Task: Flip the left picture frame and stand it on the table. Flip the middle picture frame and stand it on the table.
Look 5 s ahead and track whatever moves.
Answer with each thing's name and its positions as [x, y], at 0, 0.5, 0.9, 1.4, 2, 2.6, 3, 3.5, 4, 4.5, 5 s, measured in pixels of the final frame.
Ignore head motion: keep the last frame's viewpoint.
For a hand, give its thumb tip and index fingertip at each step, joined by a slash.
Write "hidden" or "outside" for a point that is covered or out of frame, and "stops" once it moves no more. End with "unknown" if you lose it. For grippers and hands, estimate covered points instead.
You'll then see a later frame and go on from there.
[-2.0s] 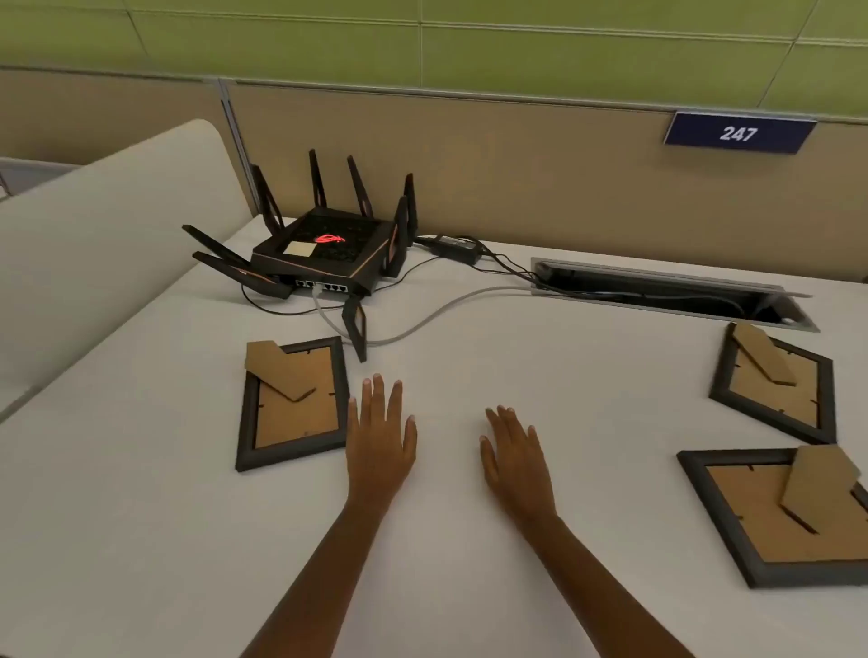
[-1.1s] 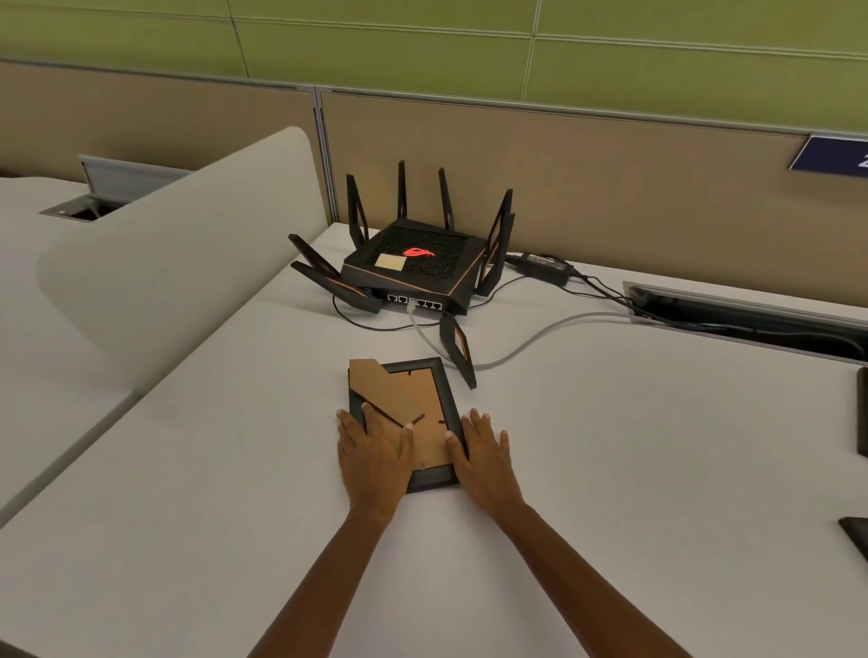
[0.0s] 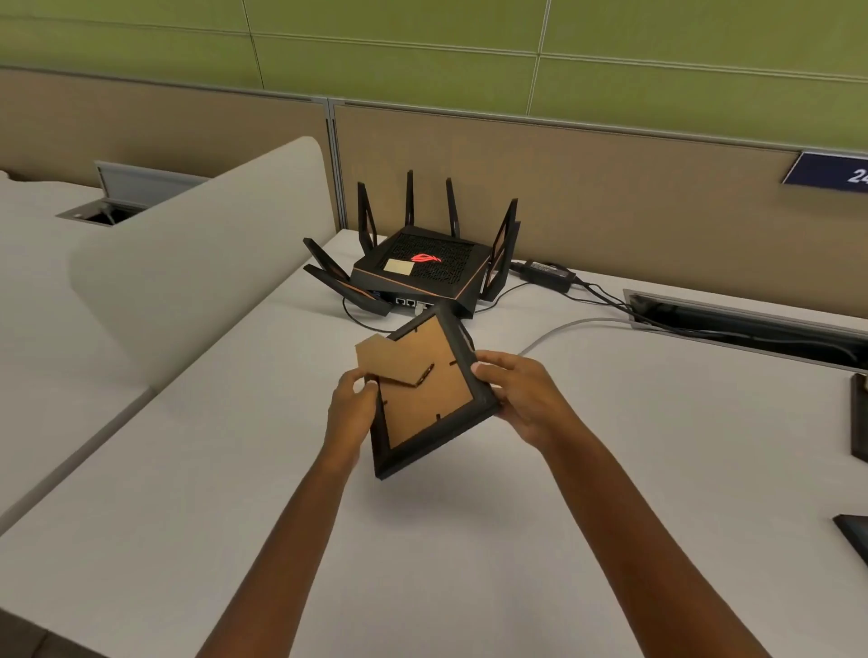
dark wooden picture frame with Happy Birthday print: [427, 391] [518, 371] [563, 374] [610, 405] [594, 402] [567, 404] stops
left hand: [371, 380]/[368, 369] [449, 379]/[453, 355] [517, 355]/[513, 334] [555, 362]/[554, 357] [506, 371]/[555, 386] [491, 363]/[541, 374] [497, 371]/[531, 375] [597, 447]/[570, 402] [714, 507]/[698, 454] [821, 535]/[788, 485] outside/[821, 511]
right hand: [474, 366]/[469, 355] [577, 362]/[572, 368] [634, 379]/[628, 368] [658, 413]/[637, 416] [641, 406]/[622, 408] [605, 417]/[593, 407] [604, 419]/[597, 409] [648, 471]/[644, 449] [743, 518]/[736, 491] outside outside

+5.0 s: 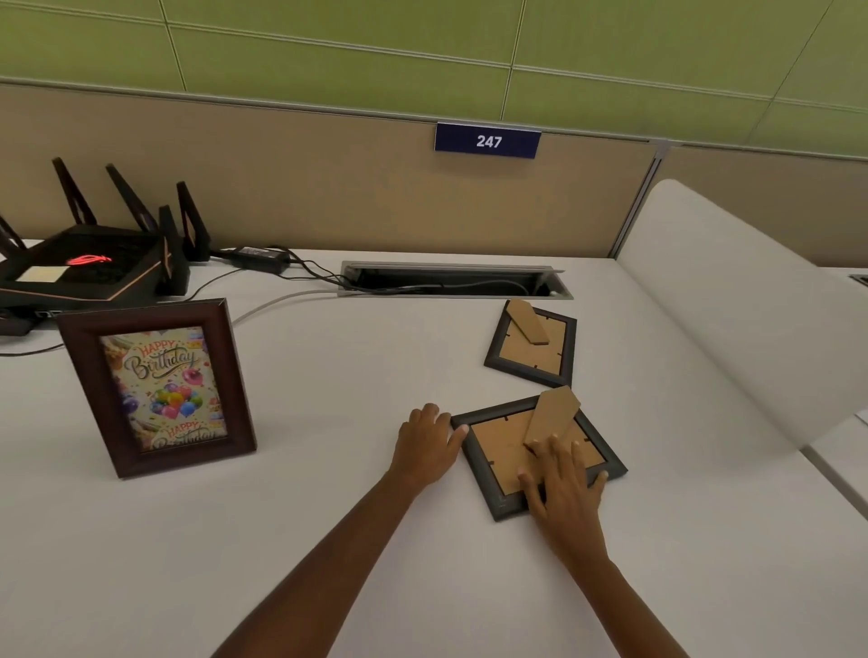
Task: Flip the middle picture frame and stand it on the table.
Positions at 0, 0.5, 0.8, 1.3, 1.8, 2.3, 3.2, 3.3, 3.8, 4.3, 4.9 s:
dark wooden picture frame with colorful flower print: [534, 452] [541, 452] [543, 450] [532, 406] [492, 372] [405, 359] [350, 364] stops
left hand: [462, 424]/[446, 418] [455, 405]/[442, 421] [466, 407]/[459, 415] [491, 362]/[489, 365] [435, 334]/[429, 331] [340, 343]/[353, 351] [296, 365]/[309, 372] [295, 367]/[309, 372] [298, 375]/[308, 377] [303, 396]/[285, 379] [404, 446]/[388, 393]
right hand: [527, 474]/[532, 438] [504, 526]/[533, 441] [513, 512]/[534, 438] [562, 445]/[567, 421] [518, 383]/[525, 366] [437, 354]/[439, 336] [380, 363]/[366, 361] [377, 365]/[366, 360] [377, 369]/[368, 361] [380, 393]/[384, 373] [436, 404]/[438, 387]

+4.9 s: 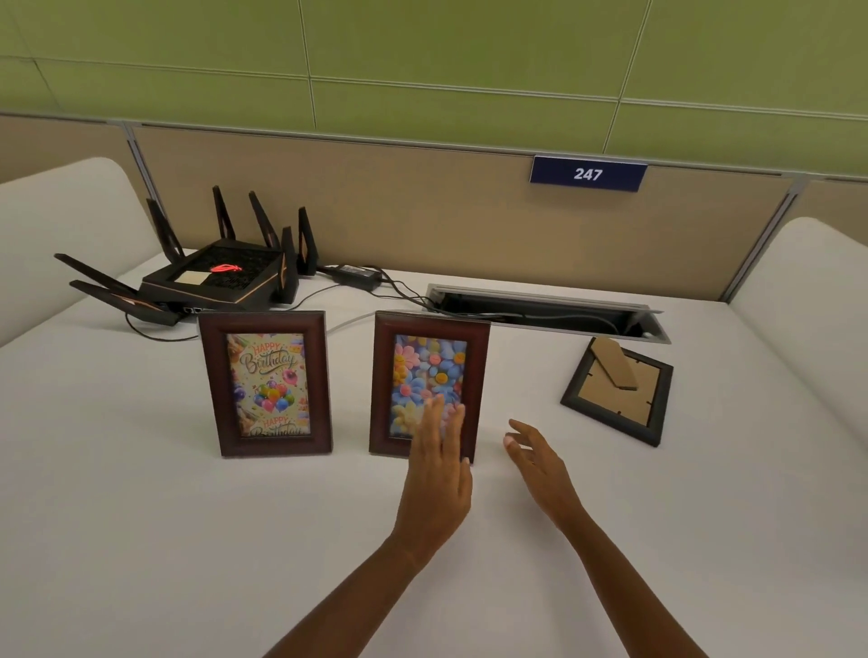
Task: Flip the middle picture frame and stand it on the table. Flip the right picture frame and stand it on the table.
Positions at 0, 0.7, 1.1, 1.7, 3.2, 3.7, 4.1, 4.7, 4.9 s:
dark wooden picture frame with donut print: [618, 389] [618, 389] [618, 389] [618, 389] [667, 391] [660, 396] [628, 407] [603, 405] [598, 406]
left hand: [468, 474]/[458, 418] [570, 454]/[555, 407] [576, 425]/[548, 399] [579, 399]/[562, 381] [602, 366]/[614, 380] [561, 359]/[591, 406] [553, 366]/[586, 405] [539, 364]/[584, 385] [533, 366]/[573, 380]
right hand: [505, 437]/[508, 419] [623, 454]/[643, 431] [636, 445]/[674, 433] [637, 441]/[666, 425] [722, 411]/[724, 399] [716, 395]/[709, 398] [679, 400]/[669, 408] [646, 399]/[638, 404] [642, 400]/[633, 402]

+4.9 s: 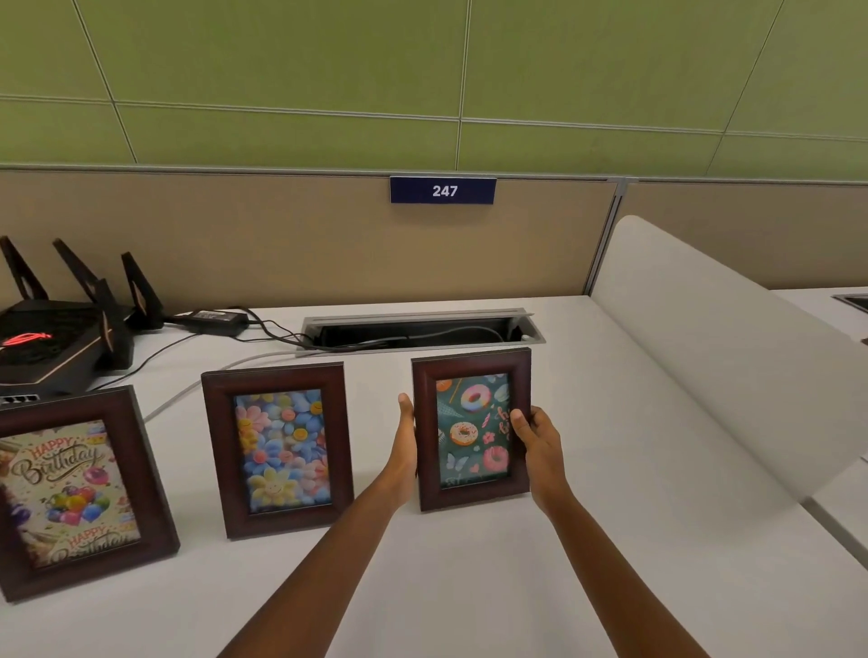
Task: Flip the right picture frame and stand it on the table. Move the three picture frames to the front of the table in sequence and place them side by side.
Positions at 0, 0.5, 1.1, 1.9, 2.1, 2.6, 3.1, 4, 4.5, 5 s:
dark wooden picture frame with Happy Birthday print: [65, 493] [65, 493] [65, 493] [65, 493] [65, 493] [65, 493] [63, 492] outside outside outside
left hand: [407, 398]/[450, 404] [406, 414]/[438, 416] [423, 509]/[405, 469] [266, 563]/[256, 522] [179, 565]/[161, 518] [1, 565]/outside [16, 534]/[37, 513] outside outside outside
right hand: [515, 412]/[508, 416] [507, 416]/[506, 414] [455, 517]/[454, 486] [276, 567]/[282, 519] [210, 578]/[220, 527] [138, 557]/[187, 505] [109, 518]/[124, 502] outside outside outside

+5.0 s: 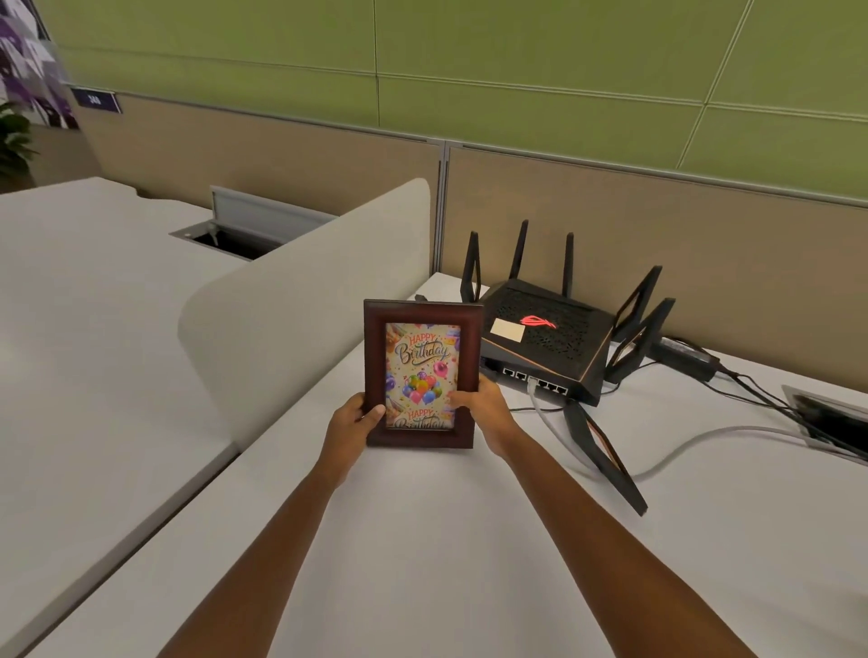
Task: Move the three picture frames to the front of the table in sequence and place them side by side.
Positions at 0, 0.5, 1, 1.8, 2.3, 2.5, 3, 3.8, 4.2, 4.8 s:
left hand: [379, 406]/[380, 397] [383, 408]/[379, 405] [387, 453]/[350, 420] [508, 542]/[474, 497] [702, 605]/[660, 547] [791, 634]/[753, 574] outside outside outside outside/[843, 486]
right hand: [444, 405]/[444, 377] [444, 406]/[449, 374] [466, 457]/[491, 411] [551, 567]/[551, 520] outside/[722, 604] outside outside outside outside outside

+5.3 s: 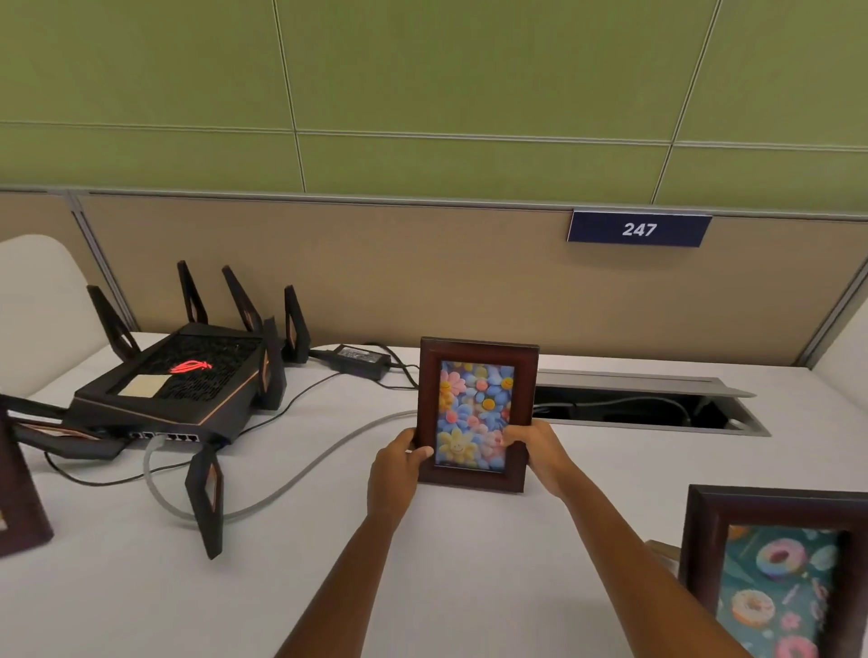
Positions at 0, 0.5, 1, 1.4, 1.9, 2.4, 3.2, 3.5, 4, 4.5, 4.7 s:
dark wooden picture frame with donut print: [779, 592] [779, 592] [779, 592] [779, 592] [779, 592] [779, 592] [756, 596] [751, 592] [750, 566] [864, 495] outside
left hand: [426, 441]/[416, 432] [426, 452]/[417, 443] [430, 503]/[402, 469] [452, 577]/[419, 526] outside/[431, 610] outside/[462, 612] [696, 638]/[652, 578] [683, 637]/[640, 587] [674, 606]/[633, 561] [787, 516]/[751, 490] [813, 484]/[779, 464]
right hand: [494, 438]/[494, 420] [496, 438]/[498, 422] [487, 481]/[541, 447] [485, 552]/[518, 508] [506, 636]/[512, 578] outside/[545, 656] outside/[841, 614] [811, 604]/[797, 619] [794, 591]/[768, 567] outside/[865, 501] outside

